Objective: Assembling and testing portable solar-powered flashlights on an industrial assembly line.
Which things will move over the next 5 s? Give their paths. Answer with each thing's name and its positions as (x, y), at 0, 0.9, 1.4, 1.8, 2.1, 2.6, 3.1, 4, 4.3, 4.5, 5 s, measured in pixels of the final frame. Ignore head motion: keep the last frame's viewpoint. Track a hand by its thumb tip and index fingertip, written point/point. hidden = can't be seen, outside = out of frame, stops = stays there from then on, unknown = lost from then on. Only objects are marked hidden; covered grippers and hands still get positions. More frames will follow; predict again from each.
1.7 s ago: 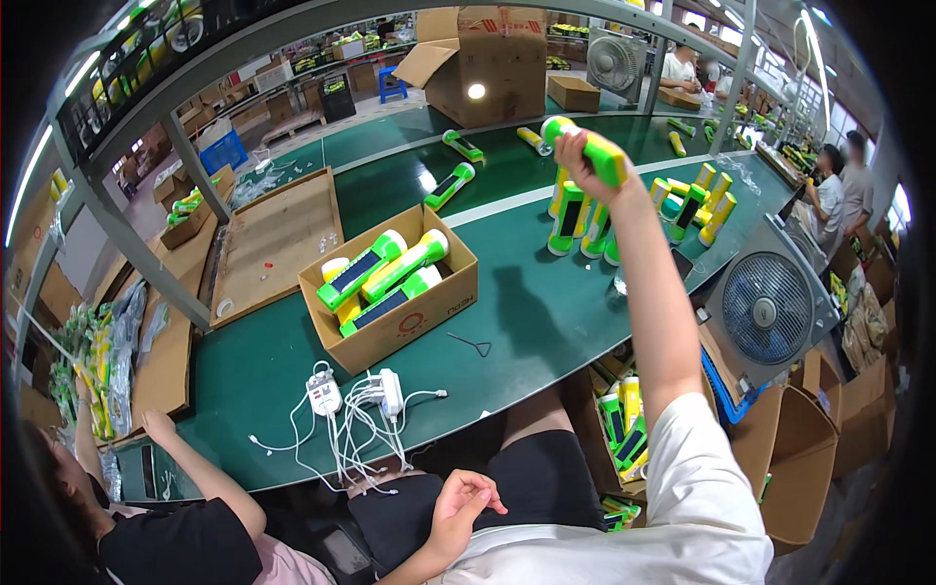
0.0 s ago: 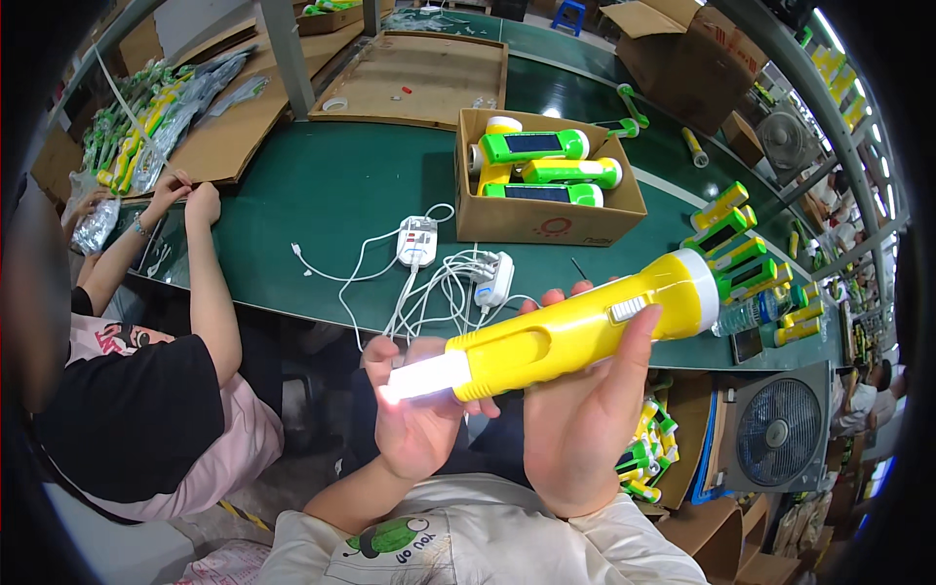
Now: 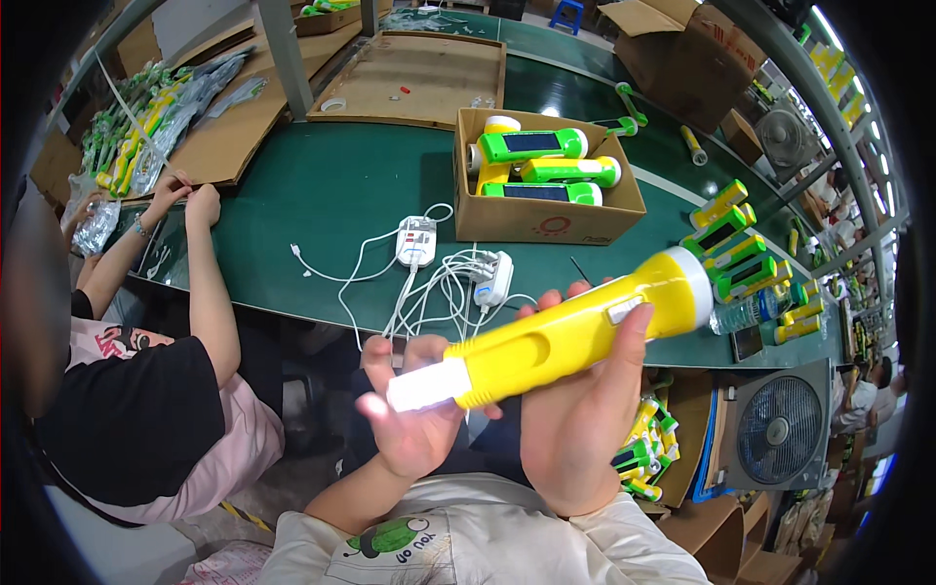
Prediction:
green and yellow solar flashlight: (563, 336) (589, 372) (567, 368) (528, 336) (540, 348) (561, 353) (652, 356) (634, 281) (577, 326) (580, 333) (636, 318)
white charging cable: (518, 297) (518, 297) (518, 297) (518, 297) (518, 297) (518, 297) (540, 308) (461, 282) (499, 307) (507, 320) (493, 315)
left hand: (365, 401)/(404, 342) (548, 428)/(528, 386) (517, 415)/(511, 375) (487, 375)/(472, 360) (487, 395)/(471, 366) (519, 424)/(506, 373) (520, 344)/(550, 321) (471, 285)/(467, 272) (515, 310)/(510, 300) (522, 321)/(519, 312) (504, 318)/(500, 311)
right hand: (659, 315)/(595, 286) (623, 392)/(567, 341) (617, 375)/(569, 307) (560, 325)/(565, 297) (570, 342)/(549, 310) (584, 329)/(531, 320) (654, 338)/(621, 301) (588, 223)/(546, 231) (566, 279)/(534, 291) (570, 297)/(549, 304) (639, 300)/(621, 299)

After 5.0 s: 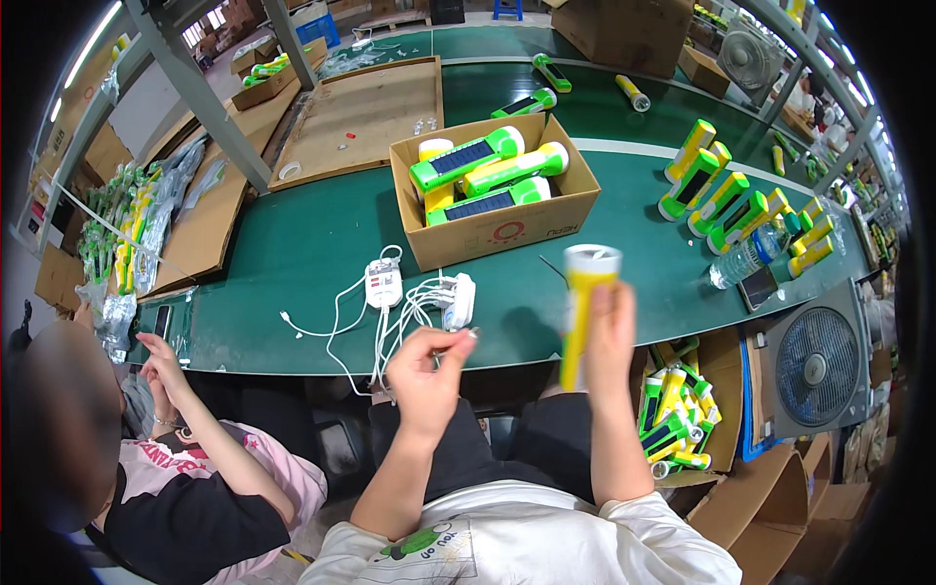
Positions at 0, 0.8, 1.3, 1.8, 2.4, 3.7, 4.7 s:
green and yellow solar flashlight: (584, 314) (254, 228) (203, 230) (176, 232) stops
green and yellow solar flashlight: (524, 105) (524, 105) (524, 105) (524, 105) (485, 76) (655, 253) (782, 183)
white charging cable: (459, 338) hidden hidden hidden (425, 332) (493, 385) (524, 378)
left hand: (467, 339)/(463, 334) (446, 355)/(440, 331) (468, 365)/(465, 351) (450, 358)/(452, 328) (453, 356)/(451, 326) (478, 390)/(481, 383) (506, 383)/(511, 374)
right hand: (602, 287)/(589, 288) (262, 241)/(267, 207) (213, 240)/(222, 206) (443, 77)/(458, 73) (480, 65)/(486, 76) (683, 227)/(642, 223) (789, 163)/(771, 165)

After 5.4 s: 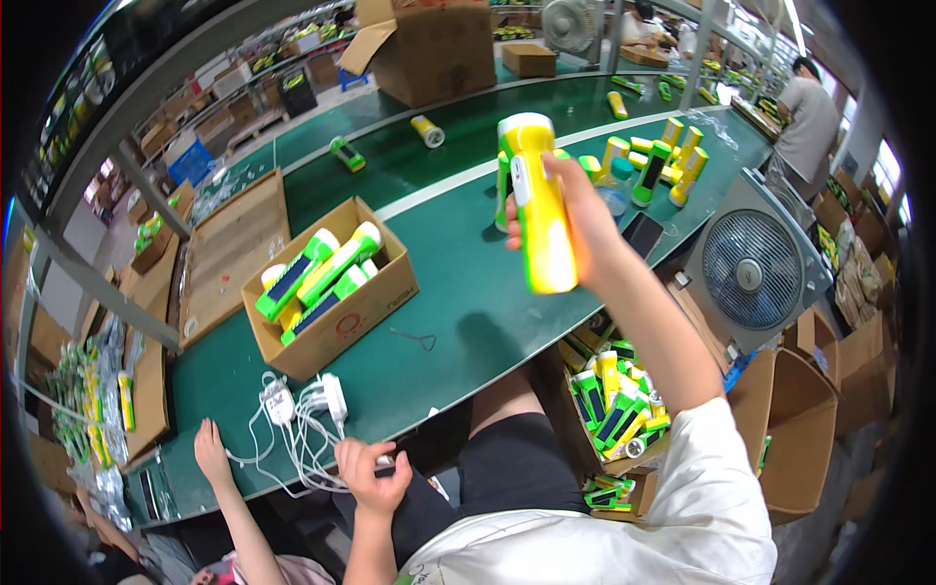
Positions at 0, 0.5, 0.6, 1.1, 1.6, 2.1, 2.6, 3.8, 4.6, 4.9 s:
green and yellow solar flashlight: (538, 203) (408, 372) (396, 373) (308, 384) (388, 367) (365, 393) (415, 385) (397, 429) (456, 398) (533, 304)
white charging cable: (380, 462) (361, 409) (360, 412) (342, 419) (324, 426) (341, 421) (358, 416) (371, 432) (417, 409) (399, 407)
left hand: (398, 454)/(388, 449) (397, 410)/(366, 399) (381, 413)/(358, 399) (322, 419)/(348, 388) (320, 441)/(330, 410) (296, 487)/(325, 401) (353, 418)/(357, 408) (373, 424)/(370, 426) (409, 410)/(405, 411) (396, 403)/(392, 400)
right hand: (548, 156)/(515, 182) (421, 369)/(407, 338) (389, 377)/(389, 350) (311, 417)/(309, 351) (408, 365)/(409, 322) (396, 394)/(380, 356) (430, 349)/(401, 364) (390, 403)/(379, 406) (454, 370)/(455, 349) (552, 291)/(529, 262)

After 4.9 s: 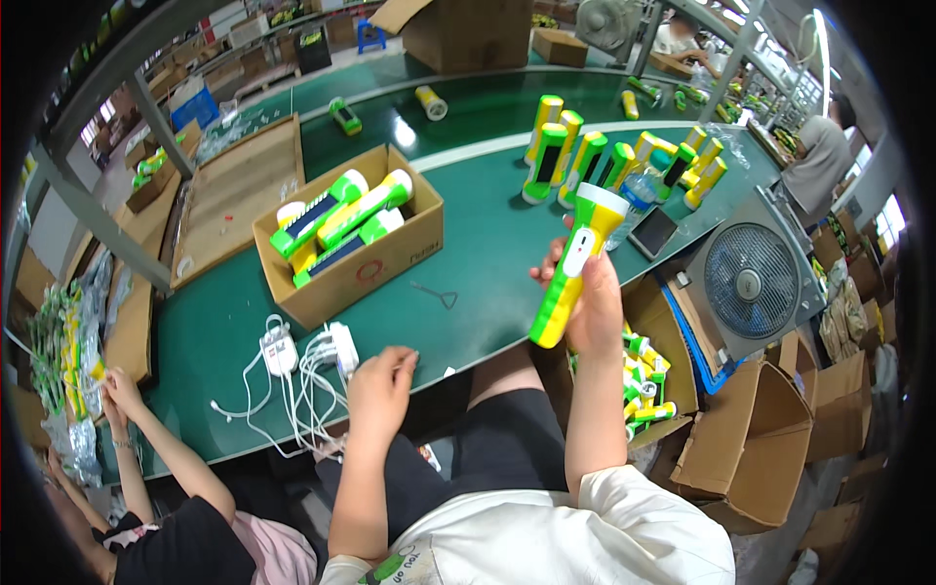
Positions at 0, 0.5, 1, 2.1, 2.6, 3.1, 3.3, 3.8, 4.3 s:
green and yellow solar flashlight: (575, 266) (438, 257) (351, 381) (258, 384) (188, 343) (132, 312) (133, 310) (153, 260) (153, 260)
green and yellow solar flashlight: (344, 116) (344, 116) (344, 116) (344, 116) (344, 116) (344, 116) (344, 116) (332, 116) (363, 113)
white charging cable: (415, 362) (381, 353) stops
left hand: (412, 361)/(407, 358) (331, 351)/(321, 267) (338, 414)/(386, 364) (241, 395)/(268, 353) (193, 336)/(204, 324) (147, 318)/(133, 324) (140, 278)/(128, 267) (338, 144)/(332, 134) (351, 147)/(347, 138)
right hand: (597, 255)/(572, 227) (497, 279)/(426, 187) (376, 371)/(344, 320) (460, 296)/(454, 285) (462, 295)/(457, 288) (459, 300)/(456, 297) (458, 302)/(455, 297) (447, 311)/(446, 302) (439, 311)/(443, 303)

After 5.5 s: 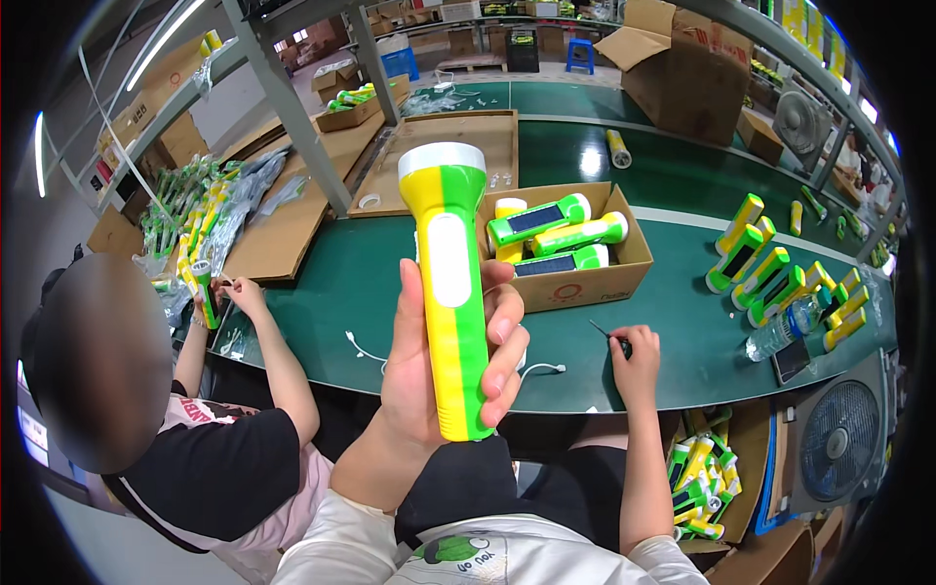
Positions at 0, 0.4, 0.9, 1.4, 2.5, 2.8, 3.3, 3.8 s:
green and yellow solar flashlight: (452, 290) (579, 358) (757, 252) (789, 231) (636, 363) (614, 383) (551, 410) (567, 446)
left hand: (393, 263)/(507, 262) (552, 362)/(571, 345) (628, 504)/(645, 484) (631, 522)/(641, 520) (559, 419)/(554, 410) (468, 421)/(483, 415) (366, 451)/(456, 418) (535, 477)/(496, 417)
right hand: (616, 342)/(617, 338) (647, 371)/(631, 322) (769, 217)/(746, 224) (787, 198)/(771, 215) (638, 348)/(638, 334) (666, 363)/(641, 342) (588, 435)/(596, 369) (583, 485)/(622, 410)

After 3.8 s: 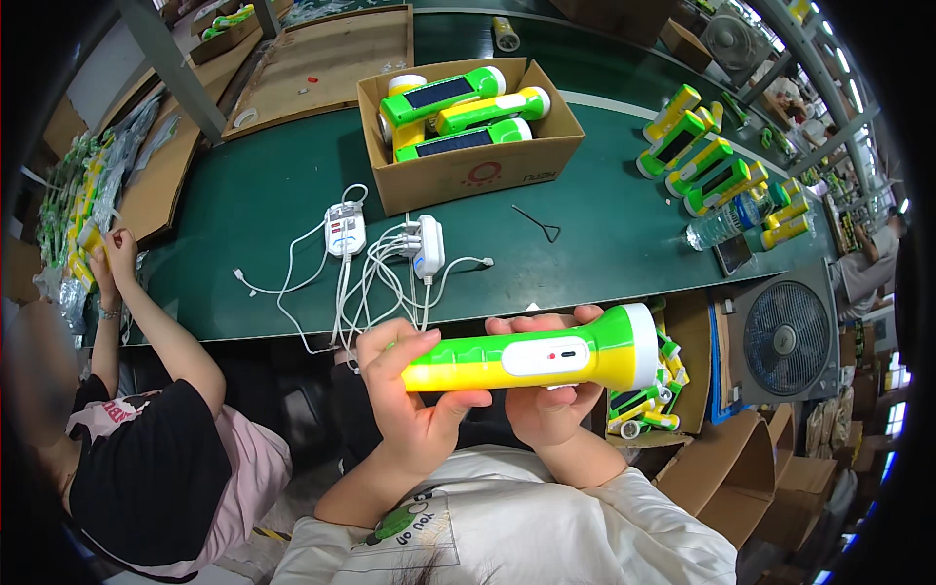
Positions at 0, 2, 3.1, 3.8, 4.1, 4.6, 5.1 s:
green and yellow solar flashlight: (526, 355) (171, 176) (227, 226) (206, 284) (208, 287) (224, 284) (232, 280)
white charging cable: (257, 290) (257, 290) (237, 275) (248, 270) (244, 269) (226, 251) (231, 251)
left hand: (492, 402)/(424, 332) (163, 197)/(142, 198) (237, 256)/(214, 264) (224, 283)/(201, 284) (200, 289)/(208, 287) (221, 282)/(202, 266) (240, 284)/(209, 266)
right hand: (560, 405)/(584, 300) (823, 345)/(826, 343) (254, 303)/(264, 275) (264, 289)/(266, 265) (257, 271)/(262, 258) (229, 258)/(243, 255) (231, 259)/(245, 253)

